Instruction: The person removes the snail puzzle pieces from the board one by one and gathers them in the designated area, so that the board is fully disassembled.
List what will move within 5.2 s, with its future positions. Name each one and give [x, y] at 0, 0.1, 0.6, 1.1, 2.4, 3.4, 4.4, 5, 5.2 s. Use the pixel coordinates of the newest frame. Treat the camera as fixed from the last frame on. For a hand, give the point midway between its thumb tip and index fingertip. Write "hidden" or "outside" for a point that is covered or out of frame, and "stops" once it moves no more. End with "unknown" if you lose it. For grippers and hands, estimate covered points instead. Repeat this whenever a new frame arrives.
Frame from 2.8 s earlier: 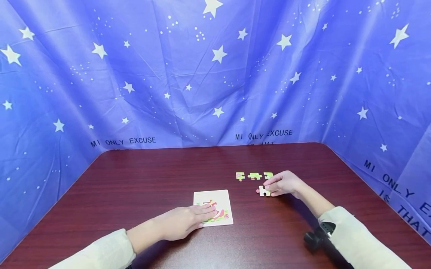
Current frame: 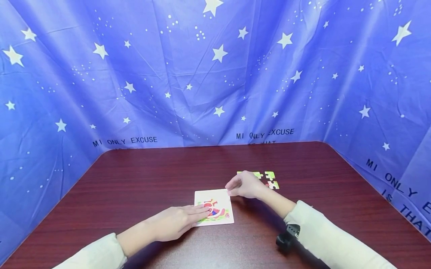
snail shell center puzzle piece: [212, 205] [212, 205] [212, 205] [213, 206] [213, 205] [224, 196] [251, 186] [258, 184] [257, 184]
right hand: [231, 193] [228, 194] [218, 202] [214, 203] [215, 202] [226, 195] [253, 182] [261, 181] [261, 181]

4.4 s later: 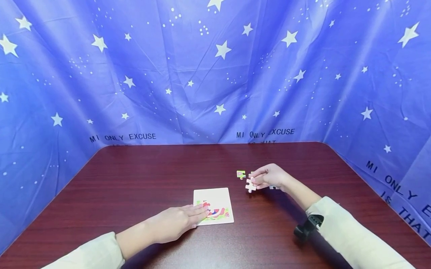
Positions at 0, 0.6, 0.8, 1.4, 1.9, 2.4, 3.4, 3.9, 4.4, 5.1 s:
snail shell center puzzle piece: [251, 185] [258, 183] [258, 184] [260, 184] stops
right hand: [254, 182] [261, 180] [261, 180] [262, 180] [262, 179] [256, 179] [223, 194] [212, 203] [209, 204] [207, 202]

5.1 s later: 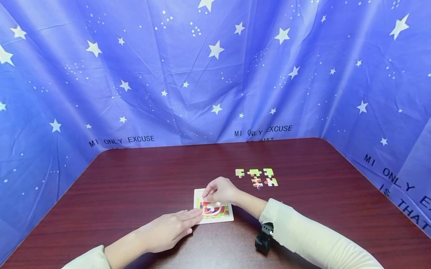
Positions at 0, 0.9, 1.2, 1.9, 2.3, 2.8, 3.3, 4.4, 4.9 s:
green and red edge puzzle piece: [203, 203] [203, 203] [203, 203] [210, 198] [223, 190] [236, 181] [242, 182] [242, 183] hidden
right hand: [207, 201] [207, 202] [207, 202] [212, 196] [226, 188] [240, 179] [247, 180] [247, 179] [239, 185]

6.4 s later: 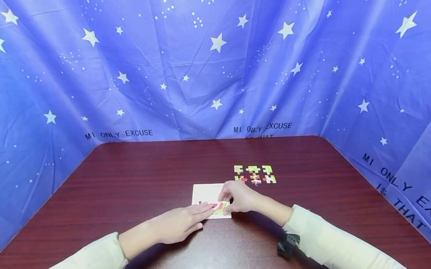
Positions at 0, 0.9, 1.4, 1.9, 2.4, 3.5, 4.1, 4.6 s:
pink and green corner puzzle piece: [222, 208] [221, 208] [221, 208] [222, 207] [222, 208] [259, 194] [275, 192] [275, 190]
right hand: [225, 209] [225, 210] [224, 208] [225, 206] [224, 205] [262, 192] [278, 190] [277, 187]

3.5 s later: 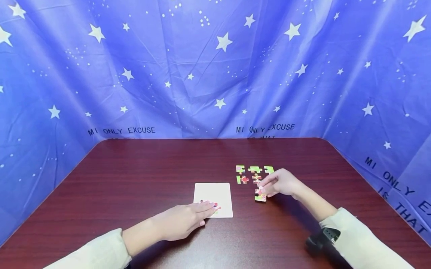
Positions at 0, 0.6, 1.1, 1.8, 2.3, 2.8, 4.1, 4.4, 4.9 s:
pink and green corner puzzle piece: [261, 194] [277, 193] stops
right hand: [263, 192] [280, 191] [279, 188] [280, 191] [280, 191] [277, 187] [222, 207] stops

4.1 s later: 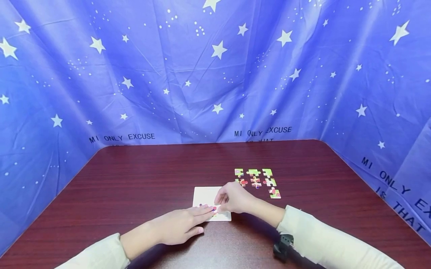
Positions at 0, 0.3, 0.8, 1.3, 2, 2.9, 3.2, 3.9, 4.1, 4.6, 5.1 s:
blue and pink striped puzzle piece: [215, 212] [214, 213] [211, 212] [211, 212] [212, 211] [229, 206] [236, 203] [255, 194] [258, 193] stops
right hand: [221, 210] [220, 211] [220, 212] [218, 213] [216, 212] [235, 205] [242, 201] [260, 192] [264, 192] stops

